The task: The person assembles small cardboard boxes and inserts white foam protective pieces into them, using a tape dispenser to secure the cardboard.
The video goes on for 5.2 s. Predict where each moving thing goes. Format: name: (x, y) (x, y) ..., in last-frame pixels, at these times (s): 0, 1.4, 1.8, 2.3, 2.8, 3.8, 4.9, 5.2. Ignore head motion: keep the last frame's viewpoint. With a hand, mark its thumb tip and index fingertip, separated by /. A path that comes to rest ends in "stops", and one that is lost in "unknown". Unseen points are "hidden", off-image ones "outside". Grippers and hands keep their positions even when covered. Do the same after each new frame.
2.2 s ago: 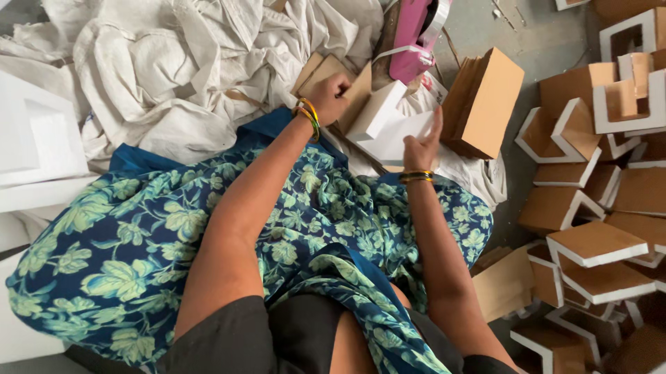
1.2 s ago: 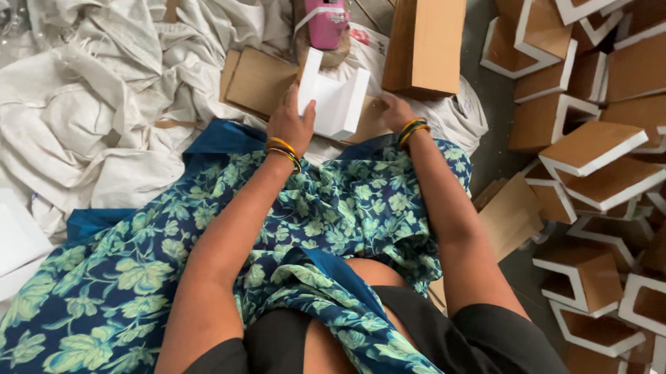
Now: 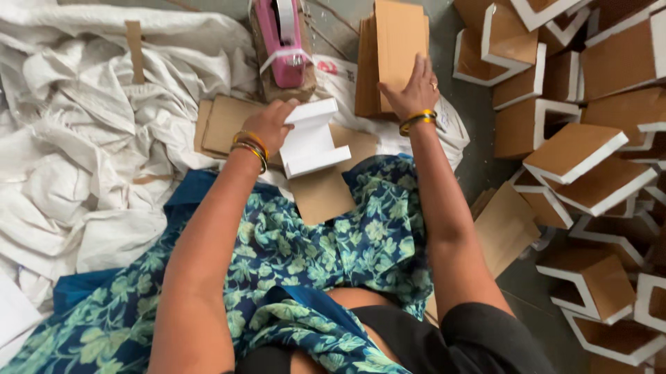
white U-shaped foam piece: (311, 139) (303, 141) (304, 138) (290, 163) (280, 136) (302, 135) stops
tan cardboard strip: (321, 192) (313, 194) (315, 194) (310, 202) (305, 204) (309, 195) stops
orange-brown creased cardboard strip: (401, 52) (422, 77) (393, 76) (317, 126) (306, 148) (305, 143) (298, 145) (300, 145)
bunch of flat orange-brown cardboard strips: (398, 57) (400, 72) (396, 61) (392, 73) stops
left hand: (291, 125)/(296, 99) (282, 129)/(287, 103) (280, 128)/(281, 101) (303, 137)/(299, 116) (281, 132)/(253, 94) (277, 132)/(268, 106) (278, 129)/(235, 76) (286, 130)/(278, 104)
right hand: (385, 82)/(412, 56) (418, 84)/(422, 75) (369, 121)/(394, 81) (306, 192)/(315, 145) (292, 149)/(286, 134) (341, 109)/(330, 113) (305, 126)/(304, 101) (316, 130)/(306, 99)

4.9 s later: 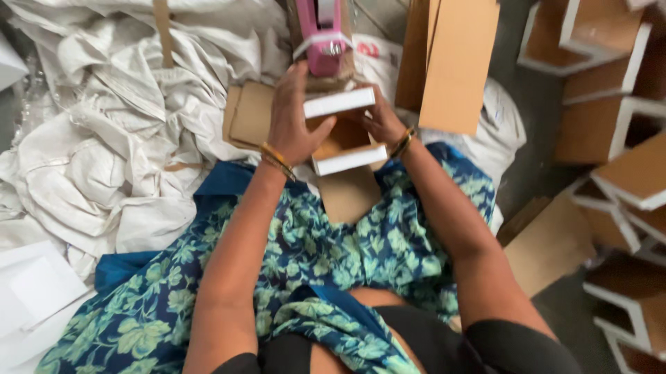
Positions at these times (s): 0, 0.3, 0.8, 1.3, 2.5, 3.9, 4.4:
tan cardboard strip: (349, 192) (349, 193) (348, 198) (346, 192) (329, 192) stops
left hand: (327, 122)/(289, 68) (333, 122)/(329, 94) (331, 124)/(323, 102) (327, 117)/(324, 94) (323, 96)/(329, 86) (341, 117)/(332, 98) (325, 98)/(329, 93)
right hand: (352, 117)/(354, 91) (363, 123)/(356, 89) (341, 159)/(335, 157) (353, 123)/(340, 130) (337, 40)/(338, 43) (353, 93)/(349, 92) (344, 114)/(338, 95)

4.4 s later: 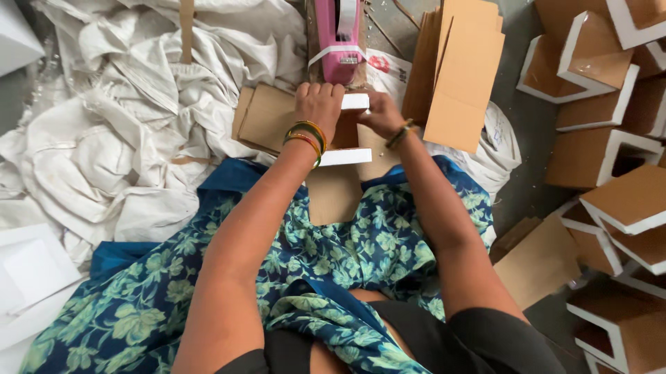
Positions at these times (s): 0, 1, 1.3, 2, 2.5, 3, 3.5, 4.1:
white U-shaped foam piece: (346, 129) (337, 136) (340, 130) (343, 131) (345, 132) (339, 137) (342, 124) (332, 148)
tan cardboard strip: (334, 192) (334, 197) (332, 193) (330, 195) (332, 197) (327, 195) (324, 192) (293, 197)
orange-brown creased cardboard strip: (346, 132) (336, 138) (338, 133) (341, 134) (343, 135) (339, 137) (335, 127) (332, 144)
left hand: (332, 101)/(337, 96) (332, 23)/(323, 40) (334, 50)/(329, 54) (322, 117)/(299, 80) (329, 71)/(323, 84) (314, 97)/(308, 97) (320, 114)/(319, 95) (327, 134)/(328, 84)
right hand: (350, 118)/(345, 99) (350, 119)/(343, 94) (353, 118)/(347, 93) (359, 117)/(355, 92) (361, 119)/(353, 92) (360, 118)/(349, 97) (362, 112)/(358, 85) (341, 128)/(346, 63)

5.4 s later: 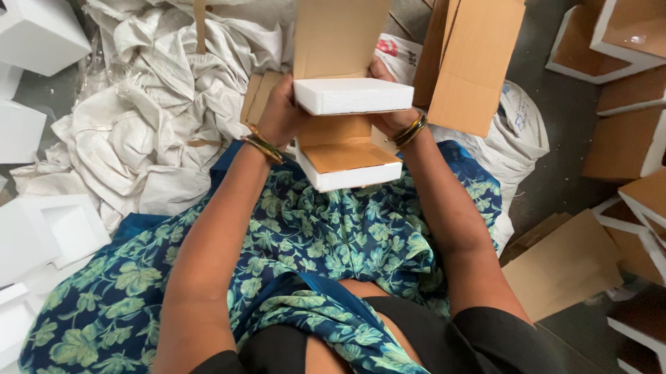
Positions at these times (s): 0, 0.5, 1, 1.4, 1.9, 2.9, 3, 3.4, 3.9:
white U-shaped foam piece: (349, 135) (348, 124) (357, 129) (350, 125) (351, 121) stops
tan cardboard strip: (338, 47) (348, 103) (359, 168) (353, 166) (354, 162) stops
orange-brown creased cardboard strip: (339, 139) (341, 131) (352, 135) (351, 131) (351, 121) stops
left hand: (325, 103)/(320, 77) (326, 114)/(319, 84) (337, 123)/(334, 104) (338, 114)/(330, 76) (340, 75)/(341, 79) (334, 88)/(335, 89) (333, 96)/(333, 91) (337, 109)/(308, 73) (332, 60)/(327, 69)
right hand: (364, 97)/(355, 52) (356, 112)/(353, 88) (364, 126)/(361, 99) (362, 110)/(352, 82) (361, 102)/(354, 75) (355, 98)/(354, 73) (355, 100)/(354, 75) (356, 98)/(355, 73) (360, 105)/(357, 80)

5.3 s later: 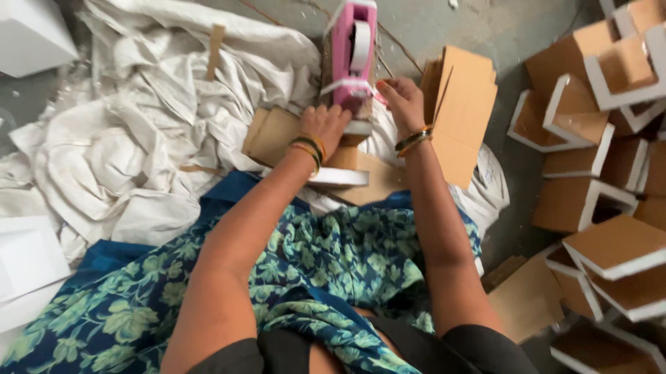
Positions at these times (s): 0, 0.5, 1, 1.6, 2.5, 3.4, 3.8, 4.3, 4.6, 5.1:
white U-shaped foam piece: (343, 153) (345, 154) (346, 145) (342, 164) (337, 159) (361, 134) (358, 127) (366, 138) (365, 135) (360, 136)
tan cardboard strip: (337, 187) (337, 186) (342, 181) hidden hidden (386, 145) (388, 146) (391, 148) hidden hidden
orange-brown creased cardboard strip: (342, 156) (343, 156) (340, 151) (339, 168) (339, 161) (358, 148) (357, 148) (370, 143) (365, 142) (363, 143)
left hand: (340, 127)/(344, 124) (339, 125)/(345, 119) (361, 136)/(346, 116) (346, 149)/(345, 131) (347, 144)/(336, 127) (339, 129)/(351, 109) (348, 120)/(352, 106) (364, 132)/(358, 115) (361, 130)/(357, 113) (355, 133)/(354, 118)
right hand: (379, 87)/(379, 87) (370, 140)/(369, 141) (357, 151)/(352, 151) (359, 107)/(358, 112) (370, 153)/(365, 150) (377, 84)/(380, 80) (364, 116)/(360, 116) (356, 145)/(352, 145) (350, 160)/(350, 152) (337, 154)/(334, 143)

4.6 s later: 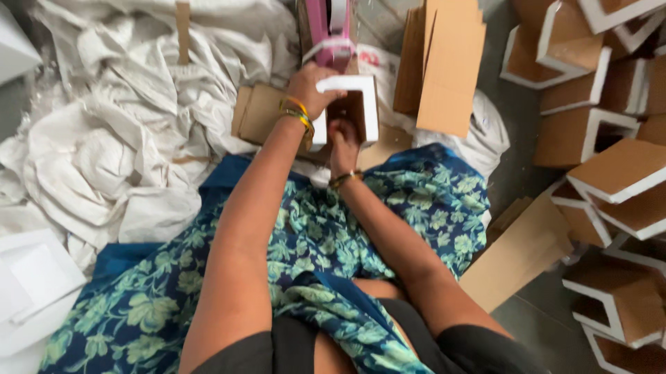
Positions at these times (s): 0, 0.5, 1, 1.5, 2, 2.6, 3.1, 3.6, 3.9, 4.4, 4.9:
white U-shaped foam piece: (348, 101) (343, 102) (345, 114) (348, 111) (346, 121) (342, 137) (318, 126) (314, 117) (320, 120) (326, 119) (325, 135)
tan cardboard strip: hidden hidden hidden hidden (324, 162) (323, 163) (314, 165) (281, 112) (289, 113) (289, 114) (289, 139)
orange-brown creased cardboard strip: (349, 108) (347, 110) (345, 130) (347, 127) (351, 132) (351, 146) (317, 130) (314, 124) (319, 126) (324, 123) (325, 139)
left hand: (342, 95)/(335, 77) (336, 100)/(333, 83) (331, 106)/(336, 91) (336, 106)/(326, 79) (344, 117)/(336, 103) (310, 106)/(332, 124) (273, 118)/(268, 104) (294, 127)/(272, 111) (297, 136)/(279, 117) (261, 76)/(281, 76) (311, 67)/(317, 104)
right hand: (335, 130)/(334, 121) (321, 124)/(316, 113) (343, 62)/(347, 72) (339, 90)/(343, 89) (364, 138)/(376, 93) (364, 137)/(372, 105) (377, 107)/(371, 107) (322, 141)/(343, 122) (326, 148)/(340, 139) (390, 95)/(386, 81) (353, 70)/(346, 108)

